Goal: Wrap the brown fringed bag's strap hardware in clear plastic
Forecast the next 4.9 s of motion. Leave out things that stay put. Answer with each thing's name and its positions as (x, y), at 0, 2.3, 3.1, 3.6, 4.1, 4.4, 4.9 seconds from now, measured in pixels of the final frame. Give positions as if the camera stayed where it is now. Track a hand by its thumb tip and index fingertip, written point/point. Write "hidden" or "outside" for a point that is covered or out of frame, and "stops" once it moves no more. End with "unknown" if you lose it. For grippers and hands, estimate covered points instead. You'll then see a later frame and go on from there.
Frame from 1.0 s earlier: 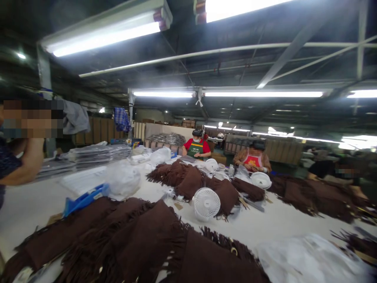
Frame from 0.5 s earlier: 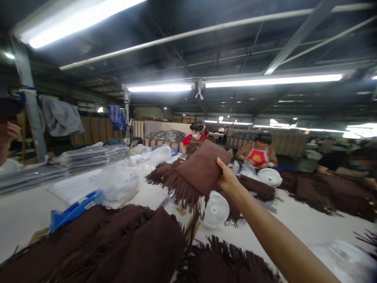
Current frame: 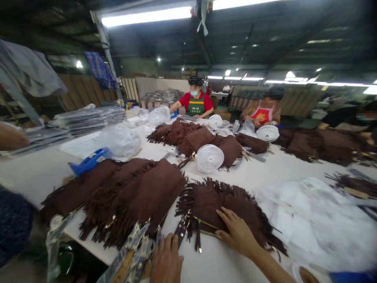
brown fringed suede bag: (227, 209) hidden (224, 238) stops
right hand: (219, 226)/(217, 210) outside outside outside outside outside outside

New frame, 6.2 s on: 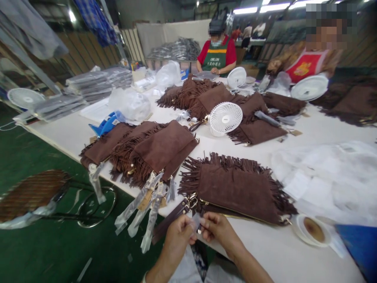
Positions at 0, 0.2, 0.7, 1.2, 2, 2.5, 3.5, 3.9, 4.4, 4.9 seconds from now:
small clear plastic sleeve: (196, 222) (198, 223) (202, 225) (200, 225) (189, 238) (192, 235) (196, 230) (197, 232) (201, 228) (204, 225)
left hand: (195, 223)/(194, 229) (194, 225)/(196, 231) (198, 224)/(200, 232) (196, 225)/(197, 233) (193, 232)/(190, 242) (194, 230)/(190, 239) (198, 228)/(193, 238) (199, 232)/(195, 241) (202, 225)/(201, 230) (205, 222)/(204, 229)
right hand: (199, 218)/(204, 229) (200, 218)/(203, 225) (201, 219)/(203, 224) (201, 213)/(204, 222) (201, 215)/(204, 221) (201, 215)/(204, 222) (210, 216)/(205, 223) (207, 215)/(206, 231) (209, 214)/(208, 229) (214, 215)/(209, 228)

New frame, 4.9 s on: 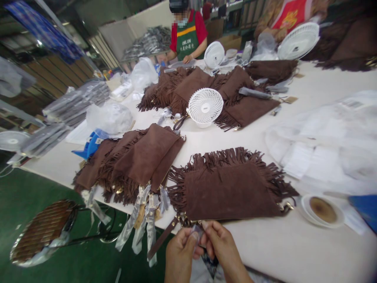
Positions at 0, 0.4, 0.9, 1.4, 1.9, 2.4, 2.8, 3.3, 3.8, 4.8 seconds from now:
brown fringed suede bag: (227, 189) (230, 189) (232, 189) (233, 189) (232, 190) (231, 190) (229, 192) (230, 194) (226, 200) (226, 199)
small clear plastic sleeve: (197, 234) (199, 235) (201, 236) (201, 245) (200, 248) (204, 245) (205, 249) (202, 252) (201, 266) (199, 265)
left hand: (197, 231)/(200, 238) (201, 232)/(201, 239) (202, 233)/(202, 237) (204, 230)/(206, 239) (206, 227)/(205, 231) (202, 228)/(206, 230) (203, 231)/(205, 230) (204, 232)/(203, 233) (201, 248)/(200, 246) (198, 248)/(197, 250)
right hand: (204, 222)/(204, 236) (205, 220)/(205, 233) (205, 222)/(211, 244) (206, 226)/(205, 234) (216, 236)/(212, 241) (209, 228)/(209, 239) (208, 232)/(207, 239) (209, 238)/(206, 239) (211, 261)/(202, 245) (207, 266)/(199, 247)

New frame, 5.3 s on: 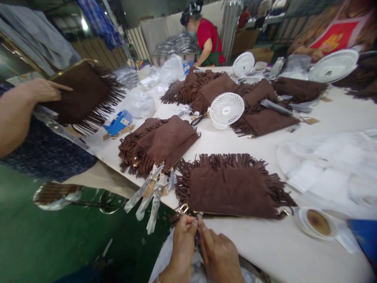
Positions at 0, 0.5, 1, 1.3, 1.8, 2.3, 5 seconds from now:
right hand: (205, 237)/(198, 221) (207, 233)/(199, 221) (209, 238)/(202, 223) (209, 238)/(202, 223) (209, 239)/(202, 223) (205, 238)/(199, 223) outside

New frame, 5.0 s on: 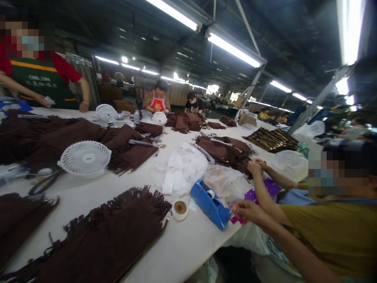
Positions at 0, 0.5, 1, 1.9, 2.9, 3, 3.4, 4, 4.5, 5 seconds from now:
brown fringed suede bag: hidden hidden (107, 246) (97, 254) (103, 250) (105, 249) (104, 249) (102, 251) (104, 253) (103, 256)
right hand: (232, 208)/(238, 214) (229, 220)/(236, 227) unknown

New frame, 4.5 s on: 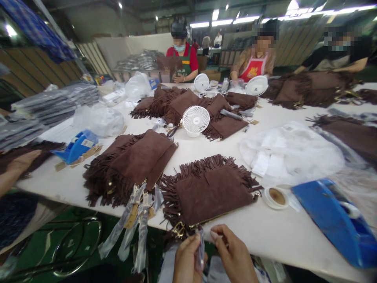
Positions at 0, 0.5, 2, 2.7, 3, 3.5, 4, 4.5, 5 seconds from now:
right hand: (212, 234)/(210, 237) (206, 234)/(208, 247) unknown

